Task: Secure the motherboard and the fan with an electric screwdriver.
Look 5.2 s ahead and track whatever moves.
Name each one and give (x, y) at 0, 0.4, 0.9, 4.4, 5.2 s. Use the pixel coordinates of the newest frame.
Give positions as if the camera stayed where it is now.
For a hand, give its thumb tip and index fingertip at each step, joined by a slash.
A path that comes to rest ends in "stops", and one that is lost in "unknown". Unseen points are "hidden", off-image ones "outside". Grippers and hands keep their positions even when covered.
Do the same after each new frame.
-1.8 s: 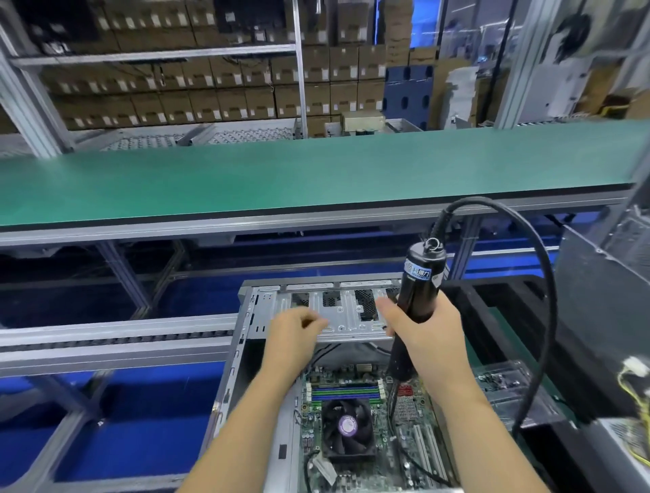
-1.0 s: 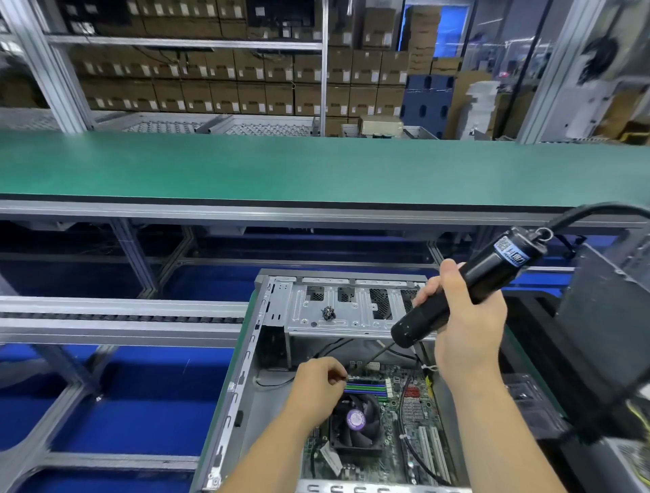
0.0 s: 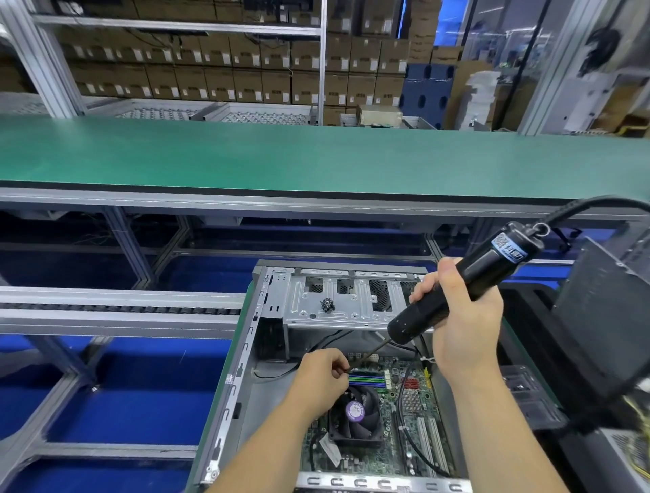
black electric screwdriver: (463, 284) (452, 285) (448, 281) (348, 319) (512, 264)
left hand: (341, 376)/(349, 374) (344, 378)/(353, 372) (347, 384)/(356, 357) (314, 373)/(317, 364) (328, 347)/(306, 368)
right hand: (442, 261)/(444, 273) (419, 272)/(426, 280) (415, 266)/(420, 277) (315, 341)/(318, 331) (486, 253)/(484, 250)

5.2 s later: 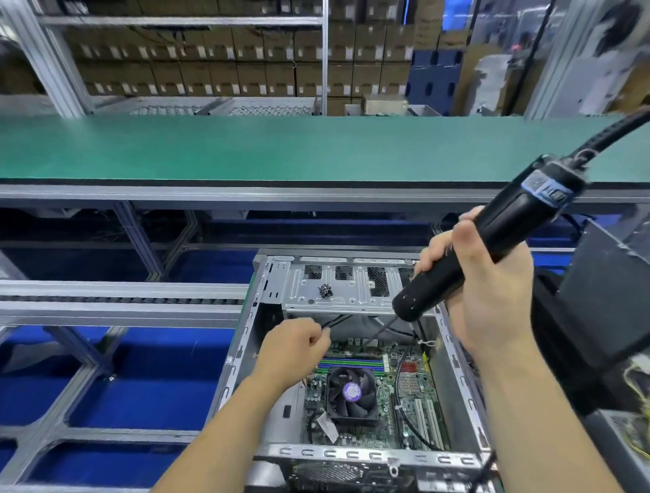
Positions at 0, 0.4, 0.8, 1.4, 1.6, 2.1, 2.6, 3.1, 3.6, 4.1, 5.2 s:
black electric screwdriver: (487, 236) (489, 249) (443, 375) (447, 371) (432, 345) (452, 331) (431, 336) (428, 330) (429, 317) (419, 333) (481, 378)
open computer case with motherboard and fan: (350, 364) (350, 364) (349, 361) (347, 359) (336, 349) (338, 358) (335, 355) (334, 356) (326, 363) (326, 360) (324, 365)
left hand: (325, 330)/(302, 349) (327, 307)/(323, 271) (377, 328)/(382, 277) (327, 292)/(313, 255) (314, 290)/(297, 257) (321, 333)/(287, 286) (321, 321)/(316, 256) (294, 271)/(275, 254) (265, 290)/(239, 287) (283, 276)/(266, 267) (277, 284)/(255, 276)
right hand: (460, 224)/(464, 225) (452, 256)/(462, 237) (453, 414)/(454, 372) (453, 398)/(466, 378) (450, 363)/(454, 356) (468, 352)/(465, 329) (450, 350)/(452, 331) (448, 342)/(448, 329) (444, 336)/(439, 309) (435, 346)/(430, 328) (469, 356)/(468, 364)

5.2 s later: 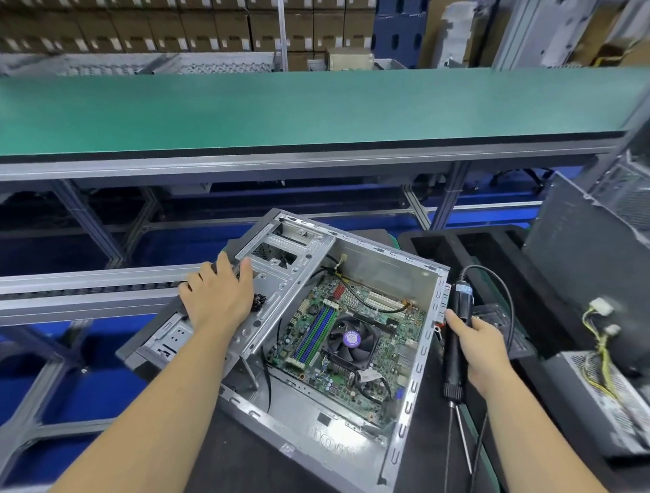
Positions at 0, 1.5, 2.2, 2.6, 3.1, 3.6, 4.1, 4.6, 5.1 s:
black electric screwdriver: (458, 341) hidden (400, 388) (400, 388) (400, 388) hidden hidden hidden (436, 339)
open computer case with motherboard and fan: (303, 341) (288, 321) (276, 311) (277, 310) (287, 314) (300, 315) (315, 327) stops
left hand: (245, 262)/(220, 255) (216, 284)/(175, 289) (184, 313)/(155, 293) (243, 271)/(242, 260) (255, 292)/(239, 282) (259, 279)/(261, 297) (278, 301)/(265, 331) (268, 297)/(267, 312) (278, 293)/(270, 328)
right hand: (444, 317)/(443, 324) (375, 285)/(382, 273) (366, 298)/(367, 317) (325, 332)/(336, 360) (372, 312)/(387, 328) (379, 319)/(409, 279) (394, 298)/(406, 267) (430, 342)/(428, 341) (418, 348)/(426, 343)

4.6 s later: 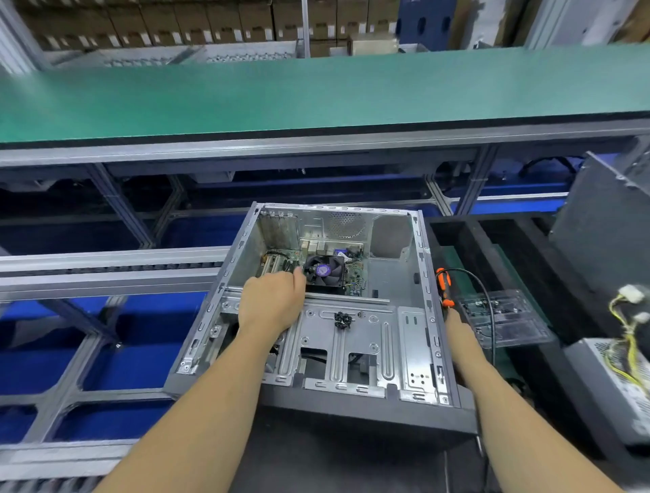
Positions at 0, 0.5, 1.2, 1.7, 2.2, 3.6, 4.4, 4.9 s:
black electric screwdriver: hidden (449, 312) (558, 237) hidden hidden (415, 237) (448, 240) (449, 162)
open computer case with motherboard and fan: (330, 305) (329, 304) (336, 319) hidden hidden (329, 330) stops
left hand: (287, 272)/(285, 287) (296, 269)/(288, 302) (288, 314)/(289, 328) unknown
right hand: (446, 323)/(443, 323) (433, 328)/(441, 324) (533, 213)/(542, 222) unknown

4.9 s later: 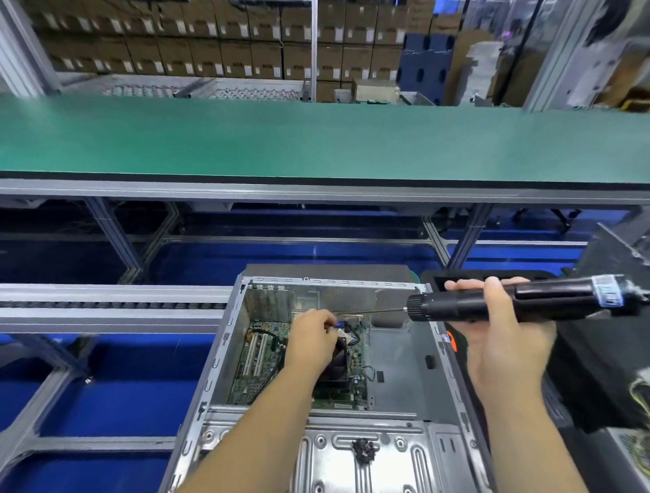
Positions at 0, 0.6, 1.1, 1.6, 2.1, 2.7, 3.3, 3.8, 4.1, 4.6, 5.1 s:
black electric screwdriver: (518, 302) (497, 303) (491, 301) (463, 294) (435, 290) (459, 290) (456, 273) (427, 267) (425, 268) stops
left hand: (328, 324)/(336, 321) (336, 331)/(342, 325) (341, 332)/(342, 330) (339, 338)/(343, 338) (338, 341)/(341, 342) (344, 338)/(348, 322) (352, 337)/(355, 337) (350, 343)/(354, 341) stops
right hand: (488, 284)/(497, 284) (459, 292)/(461, 287) (449, 294)/(448, 289) (415, 292)/(416, 294) (396, 298)/(403, 280) (408, 294)/(421, 286) (415, 273)/(429, 268) (395, 262)/(403, 265) (394, 261)/(401, 265) stops

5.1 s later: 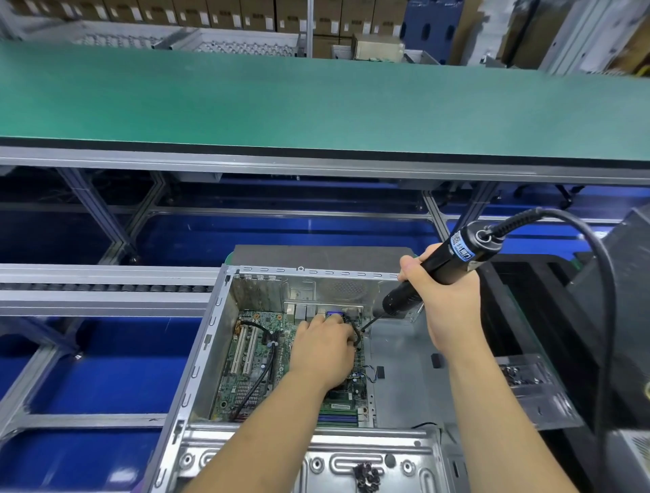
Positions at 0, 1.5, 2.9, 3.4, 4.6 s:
black electric screwdriver: (440, 268) (630, 309) (643, 344) (624, 344) (621, 348)
left hand: (348, 337)/(351, 338) (375, 343)/(381, 342) (340, 345)/(351, 342) (339, 343)/(349, 343) (348, 351)/(361, 333)
right hand: (406, 259)/(411, 265) (585, 269)/(577, 293) (628, 316)/(592, 309) (603, 316)/(574, 308) (557, 320)/(572, 326)

